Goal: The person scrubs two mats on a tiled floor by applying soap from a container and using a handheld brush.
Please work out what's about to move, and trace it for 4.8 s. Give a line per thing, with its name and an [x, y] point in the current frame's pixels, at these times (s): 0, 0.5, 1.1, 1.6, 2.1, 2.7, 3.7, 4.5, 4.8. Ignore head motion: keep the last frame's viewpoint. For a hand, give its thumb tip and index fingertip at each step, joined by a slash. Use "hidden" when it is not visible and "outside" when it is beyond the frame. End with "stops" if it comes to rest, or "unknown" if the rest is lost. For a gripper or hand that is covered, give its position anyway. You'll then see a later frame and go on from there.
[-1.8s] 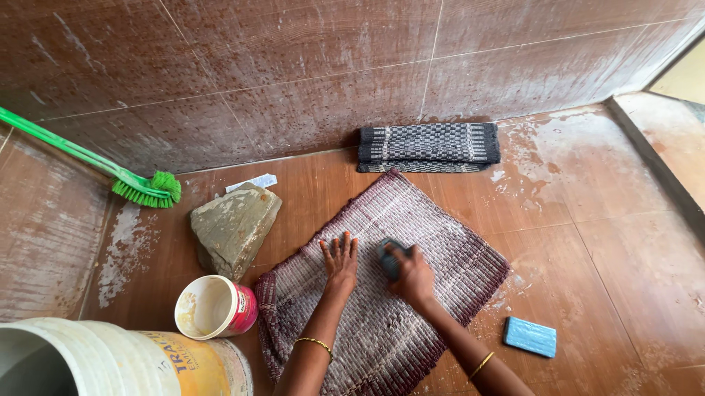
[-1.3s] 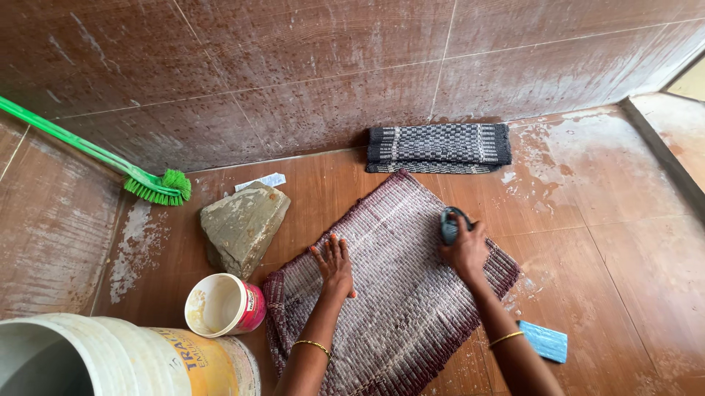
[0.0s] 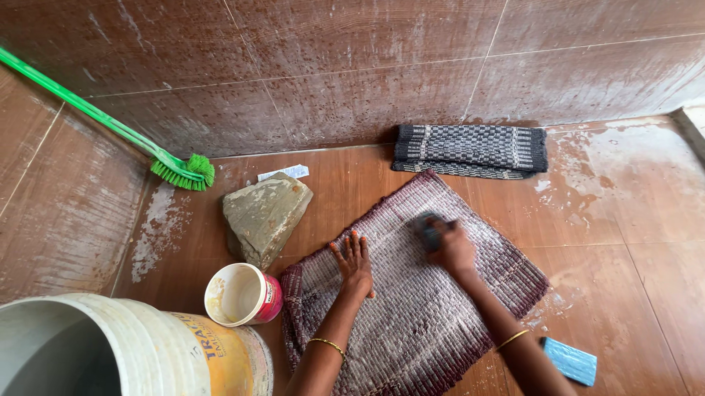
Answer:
dark oval hand scrub brush: [428, 231] [379, 249] [407, 223] [449, 202] [390, 220] [355, 234] [411, 183] [420, 181] [368, 221]
left hand: [371, 300]/[361, 236] [369, 301]/[359, 236] [370, 298]/[359, 235] [369, 299]/[357, 234] [371, 299]/[357, 236] [369, 295]/[341, 235] stops
right hand: [437, 257]/[433, 221] [394, 273]/[385, 235] [409, 248]/[409, 214] [436, 224]/[446, 194] [395, 242]/[392, 208] [368, 254]/[356, 220] [411, 207]/[409, 174] [417, 204]/[416, 174] [376, 244]/[369, 211]

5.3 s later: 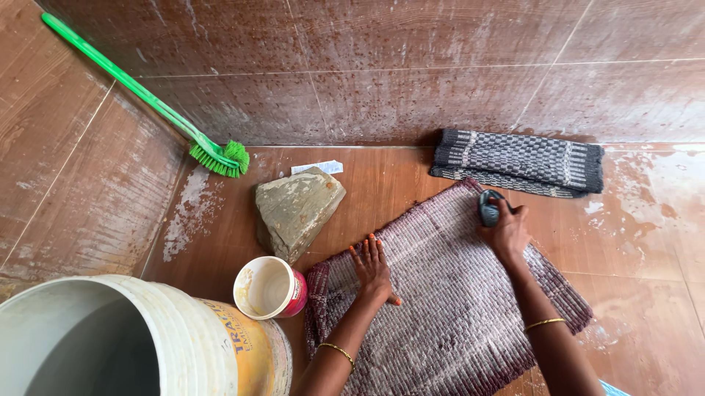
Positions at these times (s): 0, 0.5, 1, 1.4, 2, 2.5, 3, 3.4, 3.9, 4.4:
dark oval hand scrub brush: [491, 209] [439, 247] [439, 254] [500, 241] [511, 264] stops
small pink and white paint tub: [270, 288] [270, 288] [270, 288] [270, 288] [270, 288] [263, 266] [213, 184] outside [172, 374] [139, 372]
left hand: [399, 307]/[376, 240] [399, 311]/[379, 246] [401, 309]/[381, 249] [404, 298]/[376, 249] [303, 282]/[294, 274] [280, 282]/[281, 276] [8, 247]/outside outside [117, 380]/[127, 356] [157, 364]/[165, 352]
right hand: [476, 234]/[489, 202] [443, 269]/[444, 236] [444, 278]/[443, 243] [496, 265]/[505, 233] [438, 265]/[446, 224] [408, 278]/[400, 242] [361, 270]/[342, 227] [268, 289]/[226, 253] [218, 305]/[180, 261] [268, 307]/[237, 266]

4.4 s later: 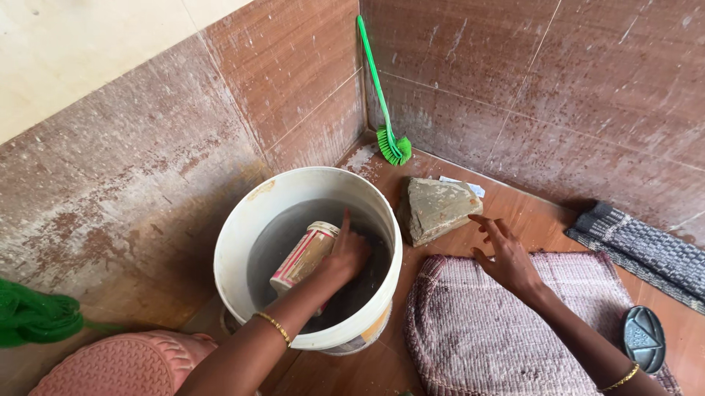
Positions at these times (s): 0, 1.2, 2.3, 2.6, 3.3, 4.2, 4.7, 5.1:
dark oval hand scrub brush: [643, 339] [643, 339] [643, 339] [643, 339] [662, 354] [579, 321] [563, 327] [648, 323]
small pink and white paint tub: [306, 260] [388, 190] [564, 287] [497, 214] [455, 197] stops
left hand: [356, 254]/[357, 251] [399, 219]/[416, 191] [589, 290]/[606, 283] [512, 217]/[519, 212] [469, 204]/[474, 196] [504, 347]/[497, 286] stops
right hand: [472, 252]/[472, 214] [542, 268]/[538, 236] [634, 273]/[643, 285] [584, 307]/[585, 303] [636, 323]/[653, 308] [568, 345]/[580, 314] [554, 351]/[565, 317] [619, 341]/[645, 313]

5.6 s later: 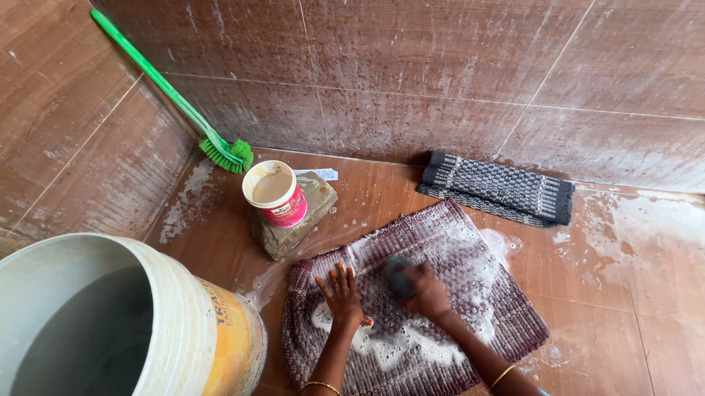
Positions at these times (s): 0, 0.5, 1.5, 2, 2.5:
dark oval hand scrub brush: [401, 275] [396, 267] [387, 255] [391, 246] [453, 215]
left hand: [368, 323]/[346, 267] [363, 320]/[345, 266] [363, 322]/[343, 266] [357, 316]/[343, 264] [354, 308]/[344, 264]
right hand: [405, 301]/[406, 265] [396, 293]/[403, 255] [397, 282]/[394, 247] [392, 277]/[403, 242] [436, 245]/[447, 215]

